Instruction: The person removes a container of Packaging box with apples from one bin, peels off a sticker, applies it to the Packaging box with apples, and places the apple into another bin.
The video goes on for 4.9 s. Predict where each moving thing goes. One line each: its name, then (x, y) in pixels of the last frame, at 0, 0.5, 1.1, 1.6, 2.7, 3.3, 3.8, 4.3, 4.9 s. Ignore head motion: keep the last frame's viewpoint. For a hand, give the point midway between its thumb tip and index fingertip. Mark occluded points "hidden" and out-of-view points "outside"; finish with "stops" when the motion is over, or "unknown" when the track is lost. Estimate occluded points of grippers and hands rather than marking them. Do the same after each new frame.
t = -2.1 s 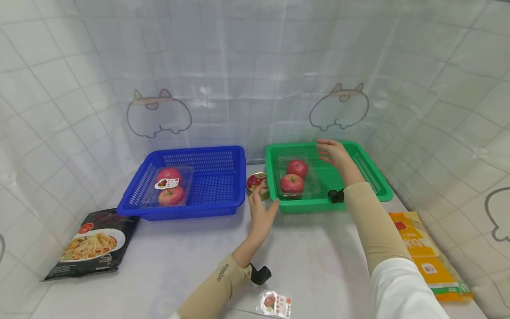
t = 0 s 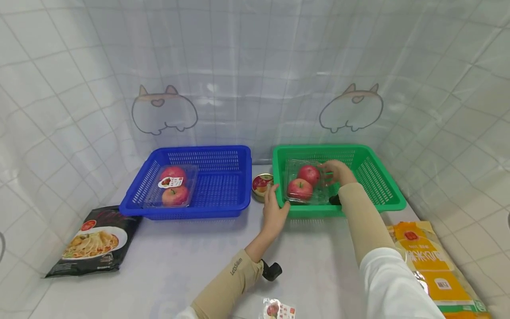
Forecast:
clear plastic box of two apples: (305, 182) (311, 183) (311, 182) (312, 181) (316, 170) (313, 168) (309, 173) (305, 175) (293, 182)
left hand: (277, 193) (276, 193) (277, 193) (276, 193) (276, 192) (275, 185) (273, 180) (273, 178) (256, 182)
right hand: (314, 166) (324, 169) (326, 169) (324, 166) (331, 157) (331, 155) (329, 162) (328, 166) (320, 182)

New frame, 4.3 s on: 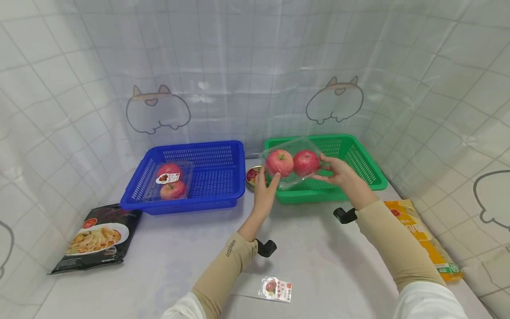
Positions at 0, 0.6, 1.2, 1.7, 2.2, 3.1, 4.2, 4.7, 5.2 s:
clear plastic box of two apples: (292, 162) (282, 168) (267, 199) (261, 233) (259, 237) stops
white fruit label sticker: (277, 288) (277, 288) (277, 288) (277, 288) (277, 288) (277, 288) (260, 288) (255, 284) (254, 284)
glossy white sticker backing sheet: (259, 285) (259, 285) (259, 285) (259, 285) (259, 285) (259, 285) (248, 292) (243, 289) (240, 290)
left hand: (264, 168) (248, 172) (227, 199) (220, 231) (222, 235) (202, 239) (247, 293) stops
right hand: (314, 154) (307, 168) (295, 205) (287, 241) (281, 245) (284, 286) (249, 293) (247, 291) (246, 290)

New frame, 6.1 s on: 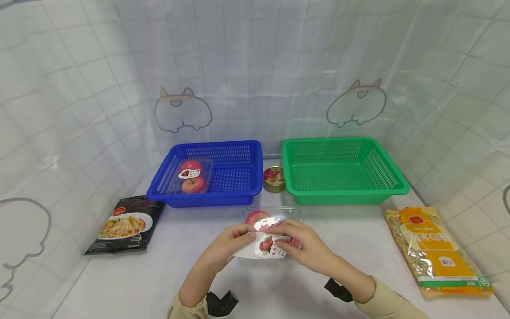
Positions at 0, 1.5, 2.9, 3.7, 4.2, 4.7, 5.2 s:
white fruit label sticker: (270, 246) (281, 259) (271, 229) stops
glossy white sticker backing sheet: (253, 248) (256, 282) stops
left hand: (252, 240) (246, 278) (267, 243) (271, 245) (271, 244) (246, 219) (241, 224)
right hand: (263, 240) (276, 245) (265, 216) (265, 215) (271, 210) (283, 210) (291, 226)

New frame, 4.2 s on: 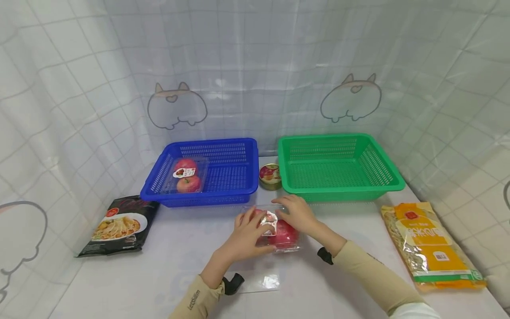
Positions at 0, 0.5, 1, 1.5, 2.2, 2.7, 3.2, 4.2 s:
clear plastic box of two apples: (269, 229) (269, 229) (269, 229) (267, 230) (258, 204) (242, 176) (232, 164) (225, 159)
white fruit label sticker: (269, 223) (269, 224) (269, 224) (268, 224) (259, 197) (243, 168) (232, 155) (224, 150)
left hand: (268, 243) (242, 218) (238, 223) (233, 225) (218, 201) (209, 186) (202, 174) (191, 162)
right hand: (267, 208) (279, 209) (287, 225) (288, 223) (282, 185) (268, 169) (242, 164) (233, 157)

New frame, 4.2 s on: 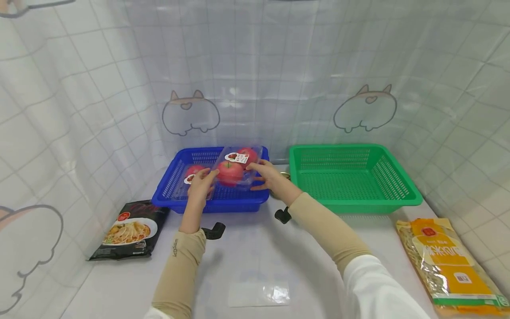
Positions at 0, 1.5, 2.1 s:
clear plastic box of two apples: (237, 167) (237, 182) (237, 182)
white fruit label sticker: (237, 158) (236, 177) (236, 177)
left hand: (204, 169) (214, 194) (215, 194)
right hand: (245, 164) (242, 186) (243, 177)

